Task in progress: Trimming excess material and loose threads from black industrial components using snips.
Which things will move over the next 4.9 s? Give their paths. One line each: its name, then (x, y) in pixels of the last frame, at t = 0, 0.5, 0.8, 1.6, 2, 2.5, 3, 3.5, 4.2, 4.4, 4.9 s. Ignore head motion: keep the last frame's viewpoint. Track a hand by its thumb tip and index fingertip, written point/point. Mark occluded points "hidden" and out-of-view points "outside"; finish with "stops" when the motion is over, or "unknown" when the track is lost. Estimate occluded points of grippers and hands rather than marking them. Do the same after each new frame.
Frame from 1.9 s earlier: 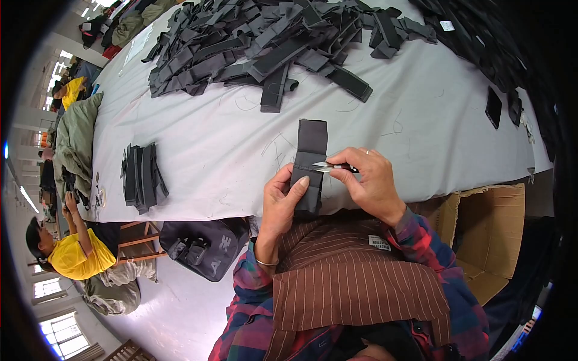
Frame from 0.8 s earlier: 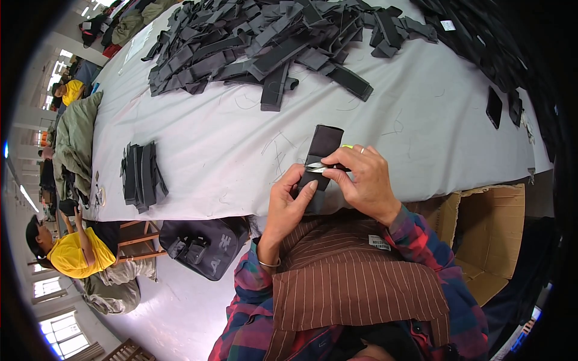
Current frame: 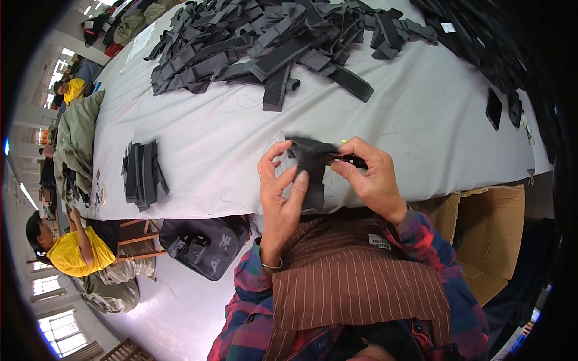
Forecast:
black fabric strap piece: (312, 168) (304, 153) (306, 153) (315, 159) (314, 159) (314, 157) (296, 153) (297, 152) (298, 153) (298, 153) (303, 157)
thread snips with neon yellow cord: (349, 160) (333, 171) (342, 172) (330, 184) (330, 185) (337, 181) (349, 168) (349, 179) (351, 173) (348, 175) (349, 184)
left hand: (307, 178)/(306, 168) (308, 181)/(292, 151) (304, 177)/(297, 149) (320, 194)/(308, 147) (321, 193)/(314, 148) (319, 183)/(321, 163) (311, 175)/(305, 154) (309, 175)/(302, 152) (306, 178)/(302, 155) (307, 178)/(302, 155) (311, 182)/(308, 157)
right hand: (334, 167)/(335, 158) (333, 172)/(324, 159) (340, 175)/(329, 165) (333, 187)/(329, 177) (332, 185)/(328, 178) (329, 188)/(333, 177) (341, 171)/(344, 160) (336, 186)/(341, 181) (347, 179)/(349, 170) (347, 181)/(349, 173) (343, 183)/(342, 180)

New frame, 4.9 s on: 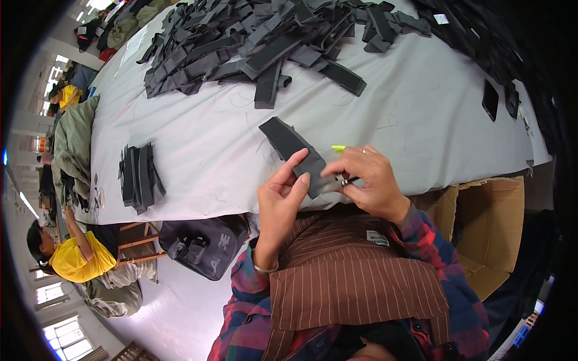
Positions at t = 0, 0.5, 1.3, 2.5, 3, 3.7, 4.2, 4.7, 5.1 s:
black fabric strap piece: (297, 154) (309, 194) (316, 183) (326, 193) (325, 195) (327, 196) (323, 194) (325, 197) (320, 194)
thread snips with neon yellow cord: (344, 180) (360, 155) (354, 143) (349, 156) (347, 157) (336, 157) (340, 163) (333, 146) (333, 147)
left hand: (305, 179)/(301, 154) (326, 189)/(328, 176) (314, 164)/(289, 122) (318, 165)/(325, 163) (318, 165)/(326, 163) (321, 166)/(328, 161) (312, 164)/(318, 155) (315, 177)/(317, 155) (307, 171)/(312, 158)
right hand: (337, 179)/(337, 176) (349, 157)/(352, 155) (351, 151)/(348, 133) (350, 159)/(348, 150) (350, 160)/(347, 153) (339, 159)/(336, 152) (340, 166)/(338, 154) (324, 161)/(324, 145) (325, 160)/(326, 146)

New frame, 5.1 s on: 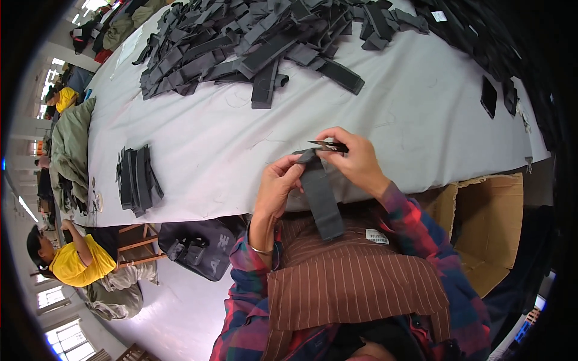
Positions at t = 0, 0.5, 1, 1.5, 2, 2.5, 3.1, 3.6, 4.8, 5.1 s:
black fabric strap piece: (319, 193) (318, 189) (318, 192) (320, 192) (320, 186) (281, 148) (293, 162) (289, 160) (278, 157) (281, 159)
thread snips with neon yellow cord: (331, 146) (338, 175) (328, 186) (326, 185) (354, 175) (329, 218) (327, 211) (333, 194) (339, 161) (335, 162)
left hand: (306, 171)/(310, 157) (300, 158)/(307, 162) (300, 159)/(305, 164) (302, 160)/(307, 167) (320, 185)/(305, 163) (272, 159)/(267, 149) (295, 155)/(278, 145) (292, 159)/(274, 150) (290, 175)/(284, 160) (300, 179)/(289, 154)
right hand: (323, 159)/(324, 145) (333, 180)/(331, 171) (325, 192)/(324, 180) (322, 188)/(323, 179) (339, 178)/(332, 168) (333, 201)/(329, 202) (336, 199)/(332, 200) (347, 187)/(341, 184) (336, 162)/(331, 154) (334, 163)/(333, 158)

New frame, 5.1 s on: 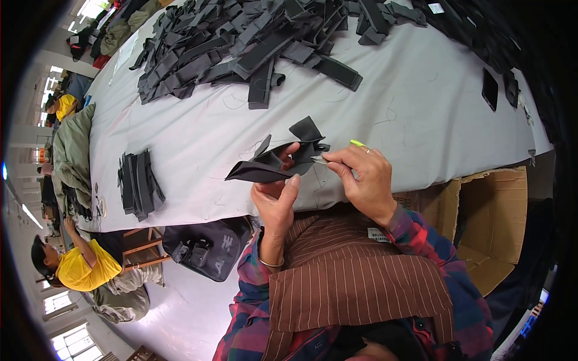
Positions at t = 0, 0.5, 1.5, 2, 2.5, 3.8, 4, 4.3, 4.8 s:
black fabric strap piece: (278, 160) (281, 169) (274, 163) (306, 172) (302, 180) (299, 185) (302, 184) stops
thread snips with neon yellow cord: (333, 162) (329, 166) (325, 148) (314, 138) (342, 132) (330, 168) (328, 171) (322, 169) (326, 161)
left hand: (298, 179)/(286, 155) (301, 191)/(281, 156) (277, 168)/(275, 151) (310, 172)/(313, 159) (304, 176)/(299, 160) (295, 182)/(300, 167) (303, 184)/(293, 152) (307, 189)/(296, 157) (306, 192)/(302, 155)
right hand: (333, 162)/(331, 157) (315, 171)/(311, 163) (324, 153)/(319, 143) (316, 143)/(311, 135) (336, 137)/(331, 125) (323, 174)/(323, 168) (324, 174)/(323, 168) (321, 170)/(321, 165) (324, 163)/(322, 156)

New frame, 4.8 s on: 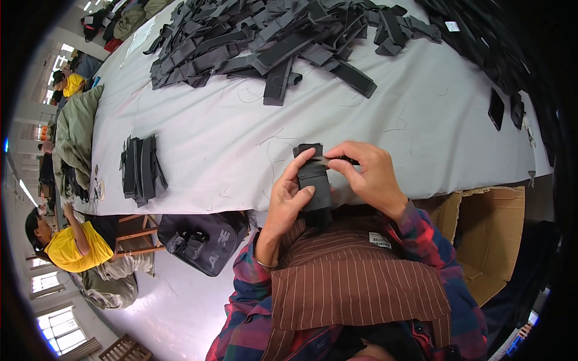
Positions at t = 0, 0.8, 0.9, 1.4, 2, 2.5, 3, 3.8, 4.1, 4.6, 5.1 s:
black fabric strap piece: (313, 183) (317, 185) (318, 185) (308, 183) (307, 184) (308, 184) (307, 188) (298, 185) (299, 188) (297, 188) (315, 186)
thread snips with neon yellow cord: (337, 162) (327, 175) (332, 171) (345, 173) (344, 173) (343, 172) (342, 154) (349, 158) (325, 176) (332, 187) (338, 171)
left hand: (315, 190)/(313, 154) (316, 192)/(314, 149) (318, 191)/(314, 148) (306, 191)/(305, 150) (303, 193)/(305, 151) (304, 193)/(308, 151) (288, 178)/(298, 148) (267, 170)/(293, 168) (265, 172)/(288, 174) (260, 174)/(272, 172) (304, 174)/(313, 169)
right hand: (335, 164)/(334, 157) (326, 176)/(327, 170) (329, 173)/(330, 167) (340, 175)/(343, 170) (341, 176)/(343, 171) (338, 173)/(341, 170) (330, 166)/(334, 151) (332, 158)/(331, 152) (321, 183)/(322, 177) (329, 191)/(333, 183) (333, 176)/(329, 160)

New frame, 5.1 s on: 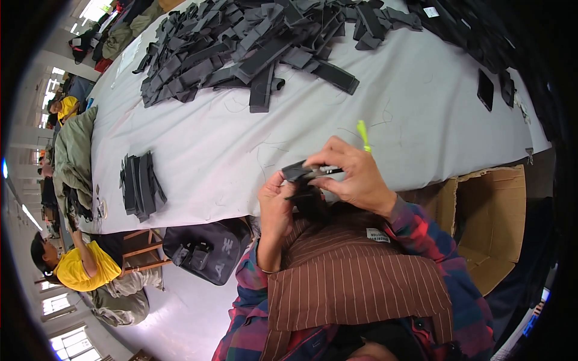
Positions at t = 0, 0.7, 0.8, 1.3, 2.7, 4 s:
black fabric strap piece: (304, 188) (305, 195) (305, 195) (306, 195) (289, 169) (300, 166)
thread snips with neon yellow cord: (325, 171) (336, 166) (335, 165) (334, 167) (340, 179) (328, 166)
left hand: (294, 177)/(302, 171) (287, 180)/(301, 182) (286, 180)/(301, 182) (286, 181)/(298, 182) (301, 190)/(285, 186) (312, 190)/(300, 177)
right hand: (321, 175)/(315, 161) (336, 170)/(328, 157) (335, 170)/(327, 157) (335, 171)/(325, 161) (330, 183)/(327, 172) (317, 179)/(315, 168)

